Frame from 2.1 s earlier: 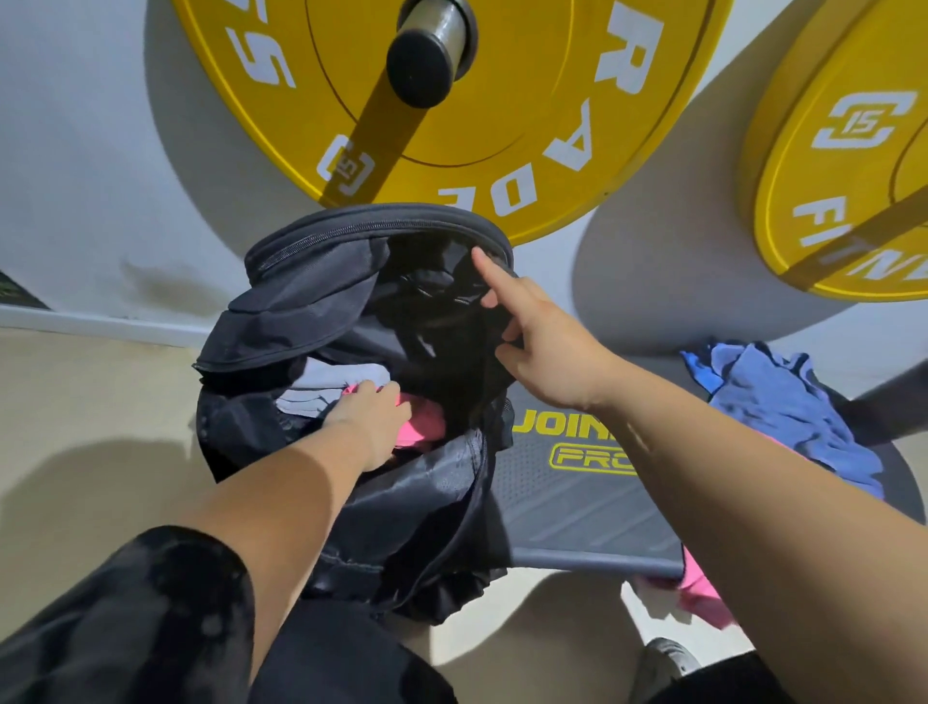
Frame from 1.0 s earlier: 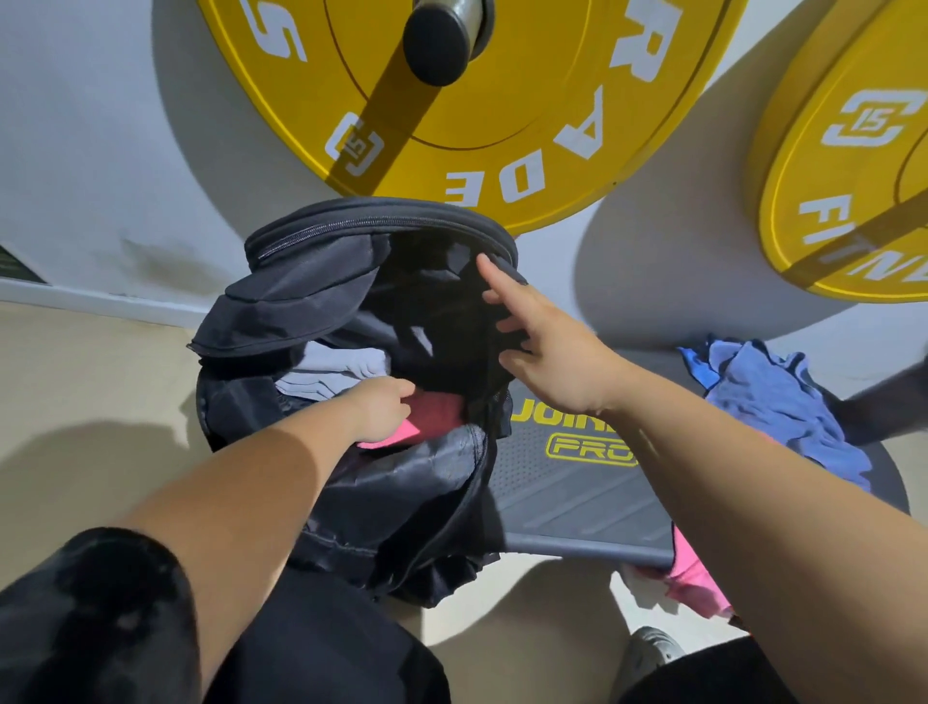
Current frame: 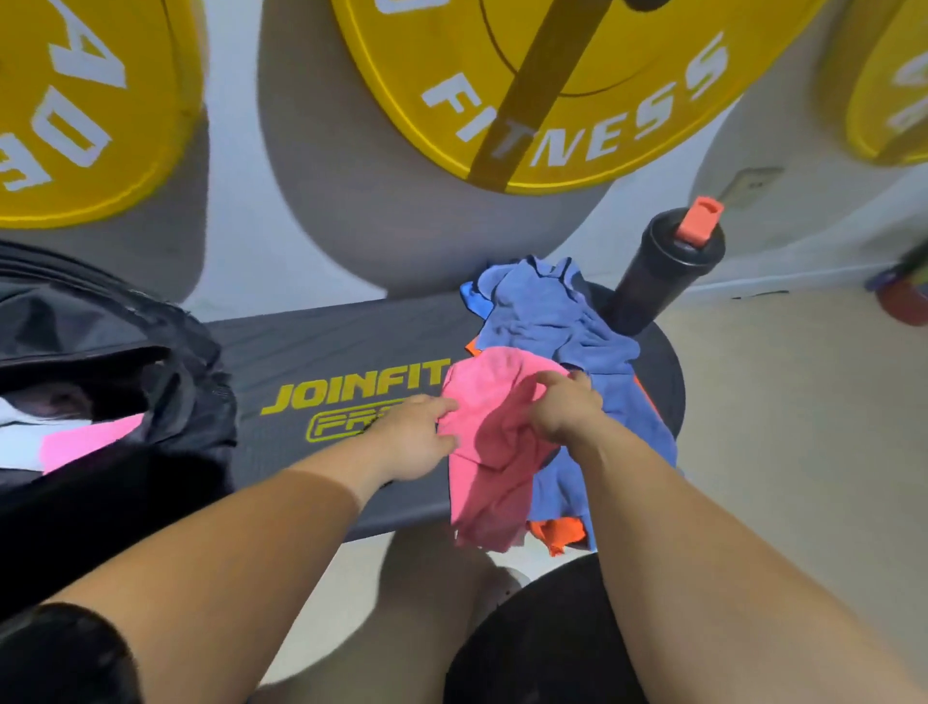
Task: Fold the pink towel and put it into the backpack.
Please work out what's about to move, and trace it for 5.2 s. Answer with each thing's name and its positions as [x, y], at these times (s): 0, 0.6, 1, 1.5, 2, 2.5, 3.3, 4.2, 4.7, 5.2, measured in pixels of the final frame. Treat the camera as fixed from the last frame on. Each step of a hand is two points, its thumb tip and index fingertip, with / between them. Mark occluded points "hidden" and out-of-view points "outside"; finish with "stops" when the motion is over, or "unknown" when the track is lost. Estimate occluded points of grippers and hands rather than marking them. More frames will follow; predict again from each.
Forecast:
pink towel: [496, 435] [503, 427] [435, 427] [431, 486] [357, 504] [290, 520] [419, 531] [459, 404] [445, 392] [450, 391]
left hand: [454, 435]/[454, 402] [426, 407]/[433, 392] [312, 449]/[318, 439] [394, 411]/[400, 414] [362, 377]/[355, 389] [246, 253]/[231, 268] [184, 354]/[183, 373] [296, 316]/[297, 329] [374, 398]/[353, 363] [358, 437]/[343, 398]
right hand: [518, 409]/[534, 383] [521, 378]/[518, 362] [471, 402]/[443, 381] [402, 403]/[407, 405] [426, 420]/[433, 415] [443, 470]/[449, 467] [712, 384]/[715, 385] [595, 254]/[592, 260] [496, 360]/[507, 318] [542, 325]/[587, 284]

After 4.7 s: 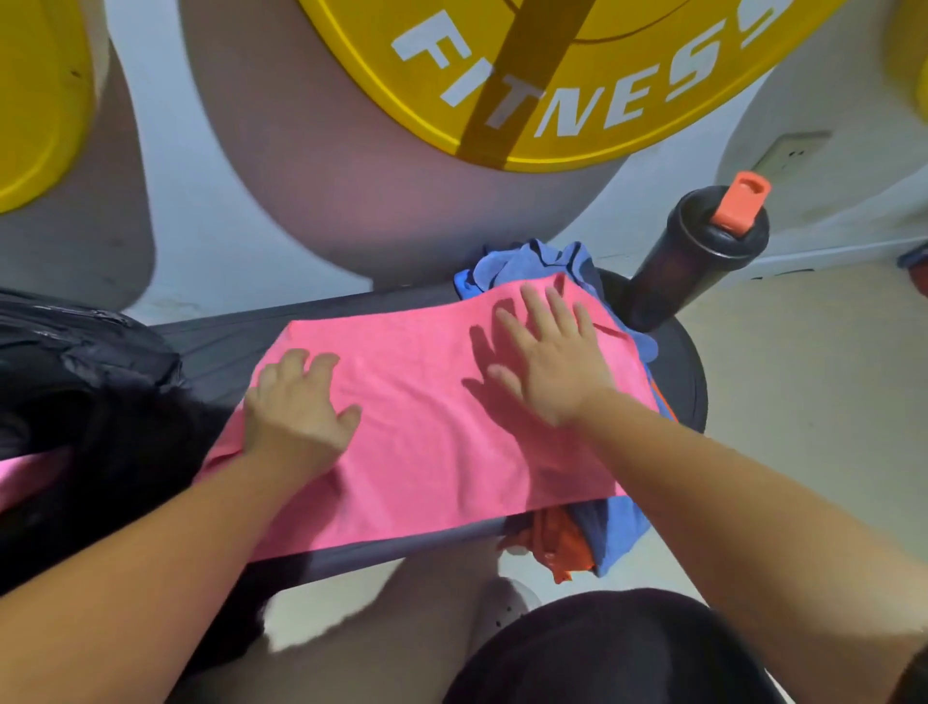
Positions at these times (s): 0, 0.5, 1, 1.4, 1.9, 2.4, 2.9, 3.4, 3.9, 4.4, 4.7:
pink towel: [432, 414] [437, 410] [433, 413] [462, 390] [469, 392] [460, 416] [492, 411] [497, 419] [500, 404] [511, 400] [527, 384]
left hand: [353, 414]/[329, 372] [337, 457]/[319, 411] [306, 465]/[280, 415] [303, 475]/[281, 415] [314, 492]/[298, 440] [328, 484]/[345, 420] [429, 516]/[425, 442] [405, 481]/[415, 438] [473, 492]/[475, 491] [553, 483]/[546, 495] [590, 472]/[592, 474]
right hand: [493, 369]/[505, 317] [546, 325]/[598, 276] [477, 400]/[484, 343] [299, 399]/[298, 384] [341, 371]/[326, 359] [392, 337]/[381, 340] [475, 365]/[459, 349] [469, 373]/[461, 373] [488, 326]/[465, 301] [519, 342]/[509, 330] [565, 307]/[550, 299]

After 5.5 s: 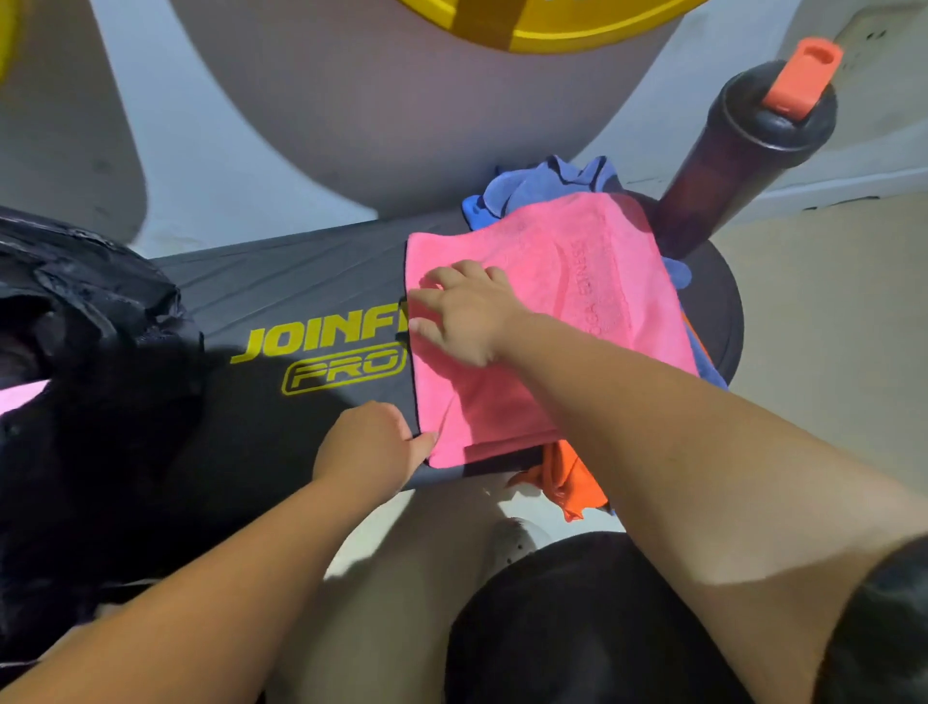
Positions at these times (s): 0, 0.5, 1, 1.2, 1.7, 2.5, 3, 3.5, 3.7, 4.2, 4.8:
pink towel: [536, 312] [524, 301] [392, 351] [384, 379] [399, 372] [409, 359] [416, 369] [418, 371] stops
left hand: [435, 428]/[399, 448] [428, 435]/[402, 453] [251, 462]/[268, 456] [331, 442]/[315, 441] [476, 481]/[463, 450] [492, 455]/[480, 454] [519, 463]/[502, 461] [499, 430]/[509, 438] [416, 365]/[402, 335] [401, 333]/[351, 271] [338, 272]/[333, 251]
right hand: [410, 319]/[411, 292] [380, 303]/[404, 280] [239, 369]/[255, 325] [320, 324]/[340, 290] [463, 328]/[453, 308] [479, 247]/[469, 251] [504, 308]/[491, 305] [492, 300]/[493, 272] [432, 346]/[441, 289] [430, 317]/[458, 258] [499, 262]/[486, 241]

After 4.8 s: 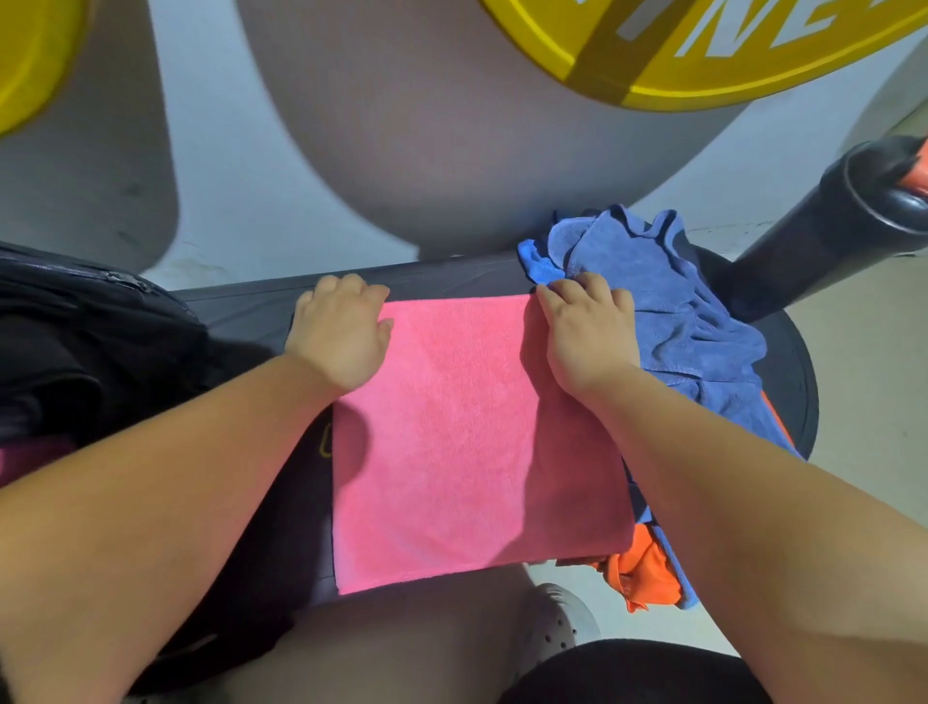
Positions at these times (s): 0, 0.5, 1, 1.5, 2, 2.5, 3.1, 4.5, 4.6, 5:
pink towel: [471, 435] [473, 436] [469, 416] [472, 477] [470, 490] [465, 501] [458, 485] [464, 487] [461, 486] [402, 497]
left hand: [386, 318]/[380, 293] [382, 315]/[362, 311] [351, 286]/[364, 287] [330, 465]/[349, 462] [331, 541]/[344, 537] [356, 552]/[333, 560] [422, 523]/[382, 430] [350, 507]/[347, 411] [337, 507]/[334, 408] [278, 512]/[293, 386]
right hand: [563, 318]/[546, 291] [557, 298]/[545, 296] [569, 277]/[550, 268] [596, 449]/[597, 442] [607, 524]/[596, 514] [553, 557]/[589, 550] [463, 500]/[530, 411] [411, 493]/[462, 417] [406, 490]/[458, 414] [424, 446]/[445, 402]

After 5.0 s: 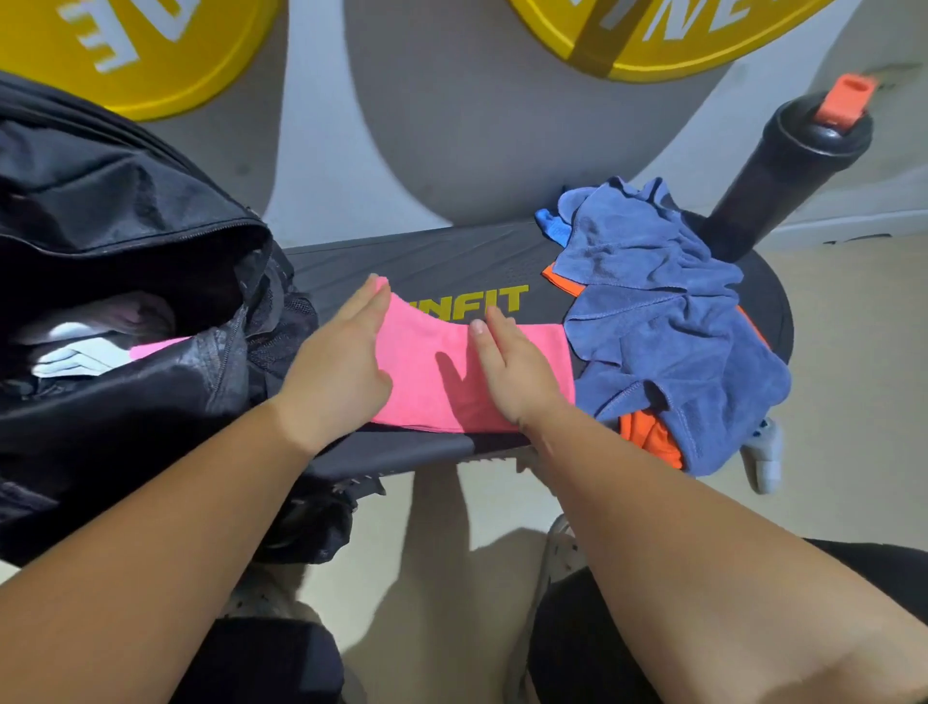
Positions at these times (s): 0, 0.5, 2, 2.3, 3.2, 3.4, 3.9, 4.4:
pink towel: [457, 370] [509, 371] [508, 378] [485, 392] [483, 400] [482, 360] [485, 385] [484, 385]
left hand: [367, 372]/[380, 276] [546, 379]/[552, 307] [479, 381]/[442, 328] [470, 382]/[431, 347] [471, 384]/[442, 358] [467, 338]/[452, 322] [470, 368]/[449, 371] [470, 375]/[449, 333]
right hand: [474, 326]/[486, 309] [597, 358]/[592, 372] [526, 378]/[526, 338] [515, 407]/[529, 414] [493, 389]/[510, 349] [501, 345]/[509, 317] [495, 366]/[521, 378] [498, 342]/[500, 317]

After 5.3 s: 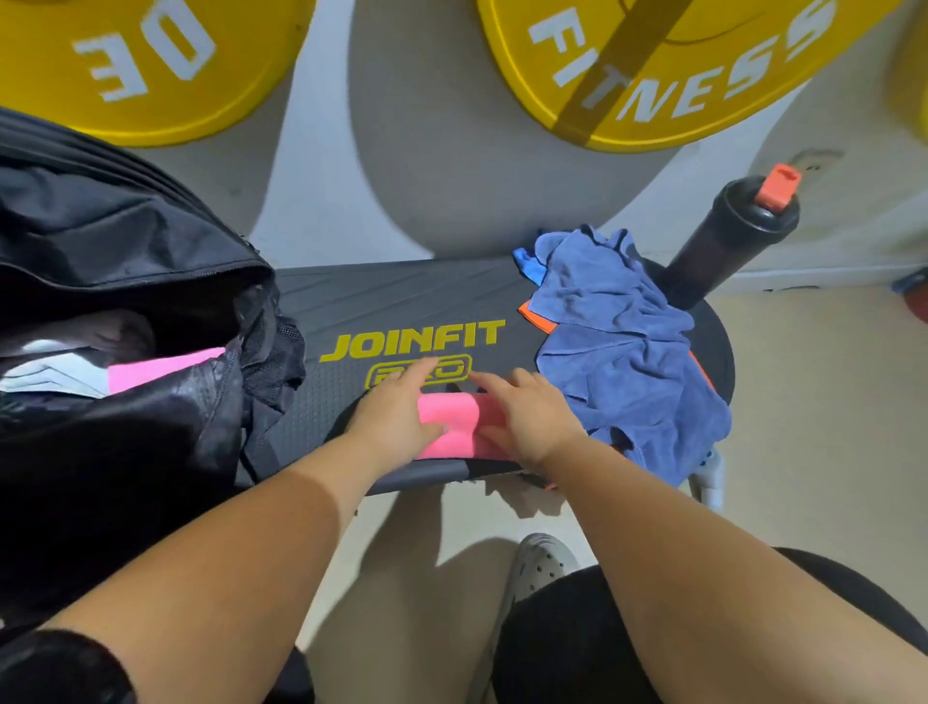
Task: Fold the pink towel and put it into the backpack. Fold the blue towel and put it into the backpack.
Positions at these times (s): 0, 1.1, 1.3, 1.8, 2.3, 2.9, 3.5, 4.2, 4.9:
pink towel: [457, 425] [20, 369] [6, 349] [113, 364] [120, 386] [115, 409] [100, 402] [22, 384] [22, 384]
black backpack: [138, 363] [138, 363] [162, 387] [169, 381] [159, 370] [151, 373] [140, 373] [115, 353] [115, 353]
left hand: [447, 427]/[437, 357] outside outside outside/[54, 346] [64, 366]/[86, 337] [56, 395]/[60, 386] [75, 369]/[118, 356] [90, 336]/[127, 320] [560, 349]/[552, 317]
right hand: [483, 425]/[469, 372] outside outside [49, 143]/outside [47, 164]/outside [29, 179]/outside [37, 193]/outside [227, 246]/[106, 164] [616, 360]/[611, 322]

